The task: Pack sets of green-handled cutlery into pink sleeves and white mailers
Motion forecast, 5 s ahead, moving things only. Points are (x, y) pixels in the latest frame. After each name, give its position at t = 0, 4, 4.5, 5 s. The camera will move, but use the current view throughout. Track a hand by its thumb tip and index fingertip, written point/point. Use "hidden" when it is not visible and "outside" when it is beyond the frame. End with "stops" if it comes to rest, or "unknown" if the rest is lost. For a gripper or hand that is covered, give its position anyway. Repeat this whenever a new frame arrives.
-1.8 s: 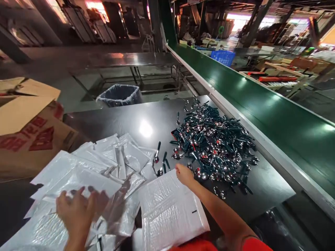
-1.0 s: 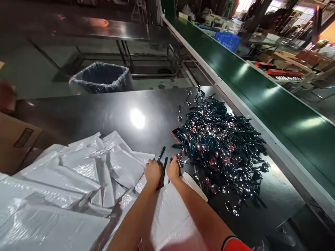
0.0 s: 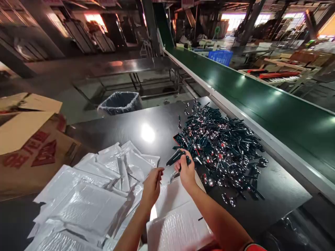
bunch of green-handled spoons: (175, 160) (184, 228) (177, 222) (173, 212)
left hand: (161, 173)/(164, 172) (177, 227)/outside (175, 232)/(180, 237) (174, 217)/(177, 220)
right hand: (183, 154)/(179, 154) (197, 197)/(196, 186) (210, 177)/(212, 174) (215, 180)/(215, 170)

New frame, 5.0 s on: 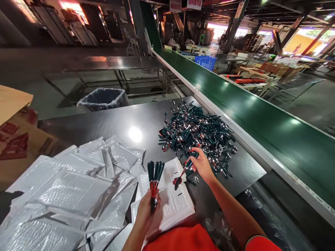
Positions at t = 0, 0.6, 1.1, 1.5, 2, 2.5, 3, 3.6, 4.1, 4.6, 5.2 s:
bunch of green-handled spoons: (154, 183) (171, 186) (170, 191) (163, 189) (159, 184) (166, 191) (170, 195) (171, 198) (177, 199) (162, 195) (166, 189)
left hand: (155, 186)/(158, 191) (173, 197)/(172, 193) (167, 191)/(173, 196) (164, 191)/(167, 197) (161, 187)/(162, 191) (162, 189)/(165, 198) (164, 196)/(169, 203) (166, 197)/(170, 203) (169, 199)/(175, 208) (158, 198)/(162, 207) (164, 191)/(170, 195)
right hand: (190, 156)/(191, 150) (182, 172)/(180, 167) (177, 175)/(177, 171) (195, 161)/(196, 157) (191, 169)/(195, 159) (177, 182)/(178, 173) (180, 182)/(180, 176) (179, 185)/(176, 180) (179, 180)/(176, 179) unknown

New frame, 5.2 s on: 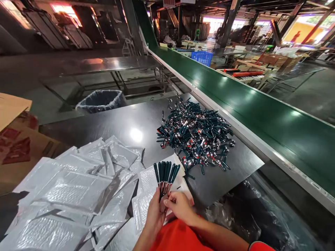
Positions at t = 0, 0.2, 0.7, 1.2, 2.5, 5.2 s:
bunch of green-handled spoons: (164, 183) (163, 183) (175, 192) (175, 187) (180, 153) hidden
white bubble mailer: (158, 176) (158, 176) (158, 176) (158, 176) (157, 166) (162, 190)
left hand: (162, 185)/(168, 188) (160, 186)/(164, 190) (169, 190)/(171, 205) (171, 181)/(174, 195) (152, 158)/(154, 162) (147, 182)/(154, 189)
right hand: (163, 201)/(169, 206) (163, 199)/(171, 205) (178, 185)/(174, 173) (178, 174)/(179, 175) (190, 145)/(190, 150) unknown

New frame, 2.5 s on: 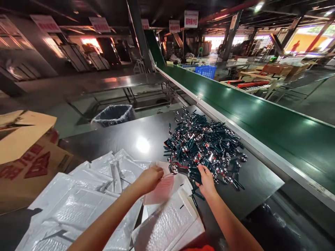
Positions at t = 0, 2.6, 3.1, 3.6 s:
white bubble mailer: (164, 186) (170, 218) (178, 224) (186, 231)
left hand: (159, 177)/(161, 181) (154, 211)/(161, 216) unknown

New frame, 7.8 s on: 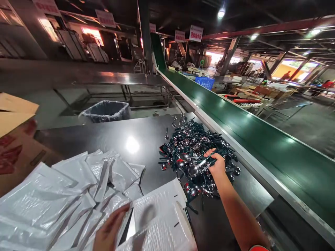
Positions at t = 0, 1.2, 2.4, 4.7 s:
bunch of green-handled spoons: (203, 165) (180, 227) (153, 225) hidden
right hand: (211, 155)/(214, 152) (181, 227)/(174, 202) (203, 205)/(201, 204) (198, 185)/(200, 182)

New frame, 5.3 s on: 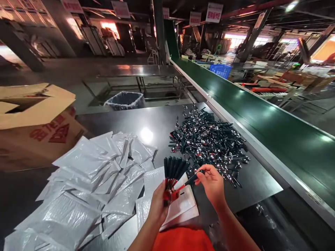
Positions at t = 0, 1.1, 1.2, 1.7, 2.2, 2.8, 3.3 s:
bunch of green-handled spoons: (172, 180) (173, 189) (174, 189) (179, 193) (182, 195) (185, 202) (194, 193)
left hand: (167, 178)/(172, 181) (167, 187)/(170, 192) (169, 188)/(171, 192) (173, 190)/(176, 195) (176, 192)/(178, 199) (179, 196)/(177, 209) (177, 178)/(178, 182)
right hand: (198, 171)/(200, 173) (195, 180)/(191, 173) (196, 182)/(190, 174) (193, 181)/(188, 172) (193, 179)/(188, 173) (188, 195)/(184, 186) (202, 180)/(204, 184)

